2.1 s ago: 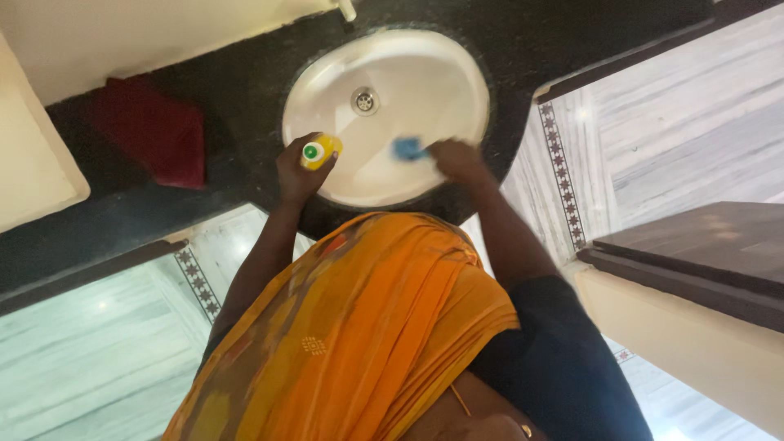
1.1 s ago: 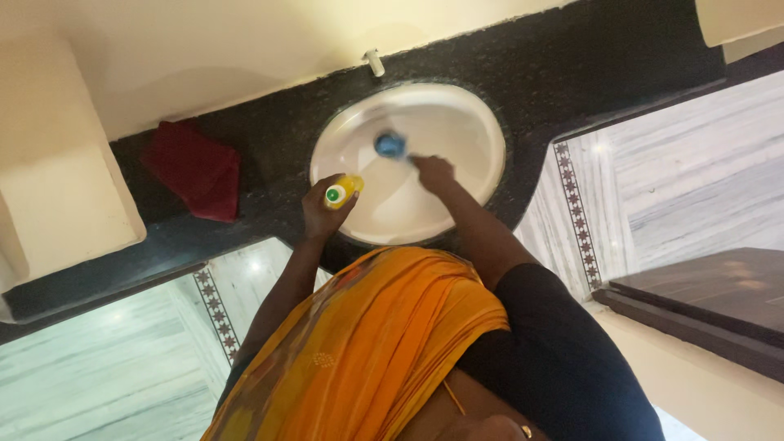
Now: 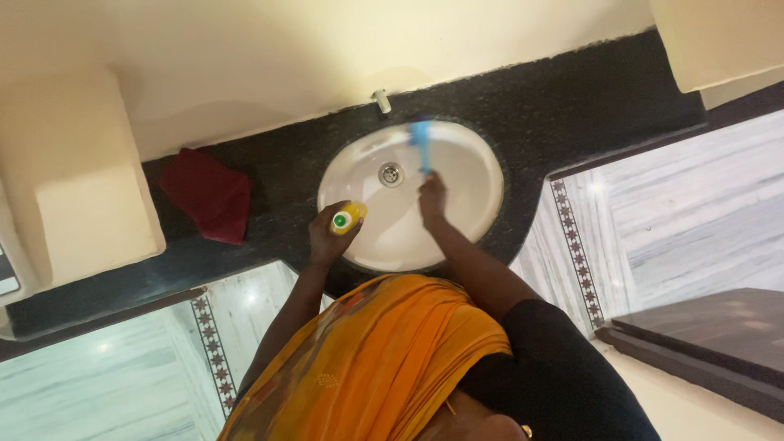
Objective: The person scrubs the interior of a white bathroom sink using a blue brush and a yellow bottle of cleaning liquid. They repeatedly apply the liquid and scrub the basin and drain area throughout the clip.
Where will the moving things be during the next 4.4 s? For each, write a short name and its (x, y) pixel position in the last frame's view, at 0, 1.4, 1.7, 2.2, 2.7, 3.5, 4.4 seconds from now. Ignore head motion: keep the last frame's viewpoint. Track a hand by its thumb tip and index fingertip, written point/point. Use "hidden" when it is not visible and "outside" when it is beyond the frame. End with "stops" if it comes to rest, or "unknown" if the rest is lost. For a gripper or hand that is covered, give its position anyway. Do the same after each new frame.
yellow cleaning liquid bottle: (348, 217) (348, 219) (348, 220) (331, 208) (315, 196) (342, 193) (356, 195)
blue scrub brush: (423, 143) (410, 160) (390, 171) (360, 212) (361, 228) (392, 235) (408, 210)
left hand: (360, 219)/(348, 203) (362, 221)/(349, 204) (361, 222)/(349, 204) (347, 211)/(328, 192) (333, 197)/(311, 179) (356, 198)/(341, 180) (368, 201)/(355, 184)
right hand: (424, 182)/(418, 171) (406, 186)/(400, 188) (402, 191)/(393, 196) (381, 218)/(379, 225) (386, 228)/(387, 237) (427, 236)/(413, 235) (433, 217)/(428, 214)

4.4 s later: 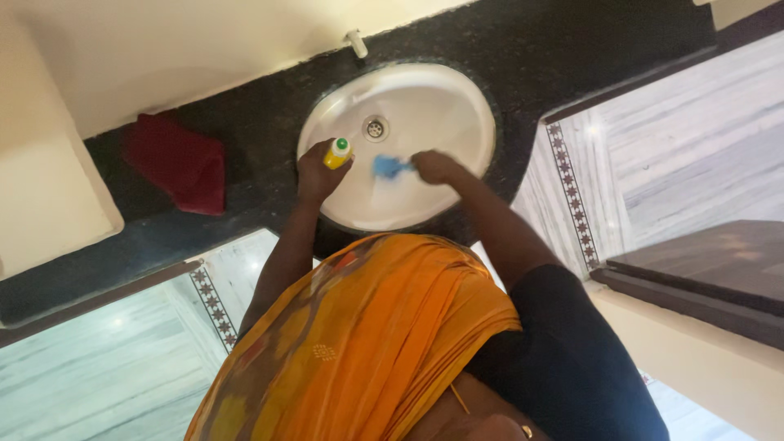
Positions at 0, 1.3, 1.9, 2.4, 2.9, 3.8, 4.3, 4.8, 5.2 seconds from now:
blue scrub brush: (396, 167) (405, 126) (435, 129) (450, 142) (358, 94) (444, 204) (450, 103) (356, 153) (441, 119)
right hand: (422, 172)/(417, 169) (423, 139)/(413, 131) (447, 135)/(446, 135) (463, 145)/(453, 143) (400, 109)/(376, 100) (477, 188)/(459, 186) (464, 113)/(459, 113) (375, 161)/(364, 150) (441, 146)/(444, 133)

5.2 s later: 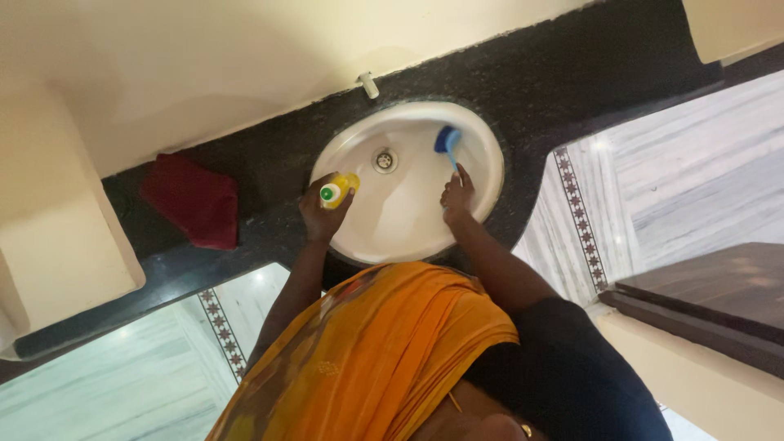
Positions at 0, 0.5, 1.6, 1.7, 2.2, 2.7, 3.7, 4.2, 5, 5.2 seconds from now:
yellow cleaning liquid bottle: (337, 190) (327, 195) (345, 203) stops
blue scrub brush: (450, 147) (351, 202) (408, 213) (440, 188) (382, 191) (393, 158) (358, 168) (453, 143) (425, 109) (393, 119)
left hand: (352, 191)/(334, 174) (342, 198)/(325, 181) (359, 206)/(344, 187) stops
right hand: (450, 173)/(452, 160) (369, 209)/(360, 200) (426, 206)/(416, 202) (453, 182)/(447, 182) (407, 200)/(392, 191) (413, 172)/(405, 163) (380, 180)/(368, 174) (472, 148)/(460, 145) (457, 125)/(433, 113) (429, 136)/(406, 124)

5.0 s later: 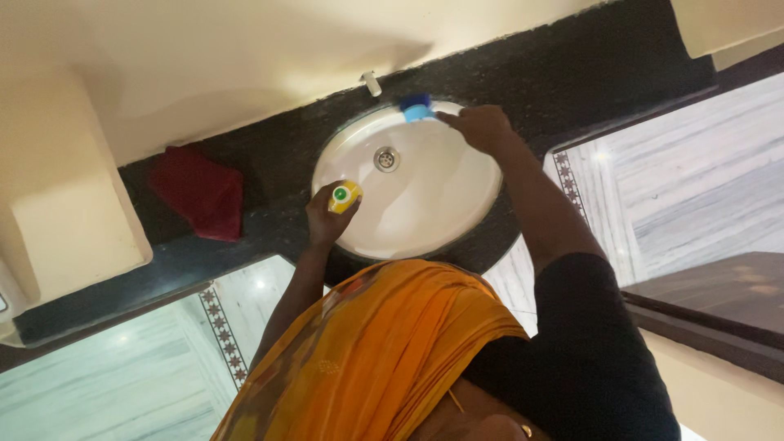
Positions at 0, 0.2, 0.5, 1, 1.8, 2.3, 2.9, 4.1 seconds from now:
yellow cleaning liquid bottle: (344, 196) (343, 195) (344, 196) (345, 196) (307, 179) (306, 181) (316, 183) (340, 194)
blue scrub brush: (424, 111) (393, 120) (348, 144) (491, 164) (394, 141) (394, 221) (352, 202) (439, 147)
left hand: (358, 198)/(344, 183) (358, 198)/(343, 181) (359, 198)/(344, 181) (359, 198)/(343, 182) (320, 181)/(297, 165) (322, 183)/(299, 166) (330, 185)/(309, 166) (355, 197)/(341, 183)
right hand: (455, 127)/(432, 116) (428, 137)/(405, 126) (393, 146)/(363, 143) (511, 171)/(502, 168) (402, 167)/(400, 156) (411, 210)/(394, 209) (377, 206)/(361, 196) (446, 166)/(447, 165)

